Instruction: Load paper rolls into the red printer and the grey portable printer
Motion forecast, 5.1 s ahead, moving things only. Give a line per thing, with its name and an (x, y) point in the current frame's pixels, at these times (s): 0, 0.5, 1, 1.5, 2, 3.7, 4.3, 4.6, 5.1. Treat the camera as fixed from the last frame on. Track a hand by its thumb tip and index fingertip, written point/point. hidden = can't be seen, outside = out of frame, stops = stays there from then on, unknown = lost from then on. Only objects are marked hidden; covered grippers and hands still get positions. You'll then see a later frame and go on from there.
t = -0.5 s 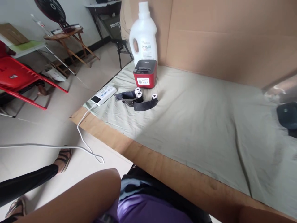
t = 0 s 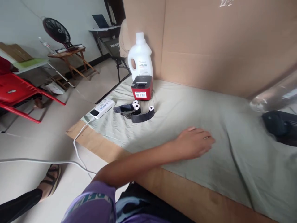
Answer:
grey portable printer: (279, 126) (286, 127) (252, 118) (193, 119) (194, 120) (194, 119) (194, 120) (194, 118) (194, 117)
left hand: (210, 150)/(213, 144) (212, 165)/(218, 154) (213, 165)/(218, 154) (211, 165)/(212, 155) (185, 114)/(187, 115) unknown

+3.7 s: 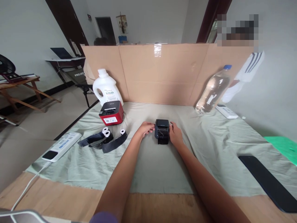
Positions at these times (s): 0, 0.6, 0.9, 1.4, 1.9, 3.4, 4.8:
paper roll with black strip: hidden hidden hidden hidden (163, 131) (96, 156) (103, 154)
paper roll with black strip: (108, 135) (108, 135) (108, 135) (108, 135) (108, 135) (108, 135) (119, 120)

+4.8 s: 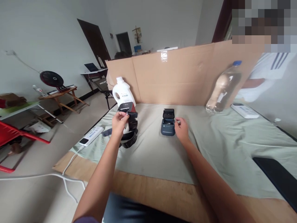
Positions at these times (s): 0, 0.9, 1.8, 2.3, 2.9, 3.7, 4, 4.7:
paper roll with black strip: (130, 116) (165, 117) (168, 122) (167, 123) (167, 122) hidden hidden hidden
left hand: (128, 116)/(125, 115) (164, 118)/(161, 112) (167, 131)/(164, 124) (163, 128)/(161, 125) (164, 133)/(163, 131) (164, 137)/(164, 137) (164, 136)/(163, 137) (160, 129)/(162, 124)
right hand: (176, 122)/(174, 119) (168, 118)/(166, 116) (172, 121)/(169, 118) (172, 123)/(169, 120) (173, 114)/(173, 111) (172, 119)/(172, 118) (171, 122)/(171, 119) unknown

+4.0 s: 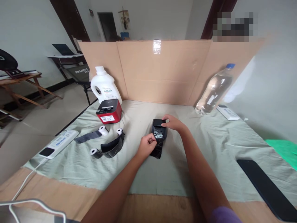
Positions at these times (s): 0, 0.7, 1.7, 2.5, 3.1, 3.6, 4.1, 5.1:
red printer with black lid: (109, 111) (109, 111) (109, 111) (109, 111) (109, 111) (145, 111) (159, 127) (159, 127)
grey portable printer: (159, 131) (159, 130) (210, 124) (218, 128) (213, 123) stops
left hand: (155, 142)/(154, 143) (151, 132)/(153, 126) (215, 125)/(212, 123) (142, 108)/(143, 105) (101, 111)/(105, 111) (135, 115)/(133, 107) (151, 130)/(149, 120) (151, 133)/(150, 127)

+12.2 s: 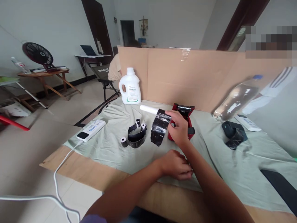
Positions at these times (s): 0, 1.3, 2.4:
paper roll with grey-black strip: (160, 115) (173, 115) (181, 122)
left hand: (190, 173)/(184, 171) (179, 112)/(180, 103) (181, 135)/(186, 130)
right hand: (168, 120)/(164, 113) (184, 120)/(180, 106) (185, 121)/(180, 119)

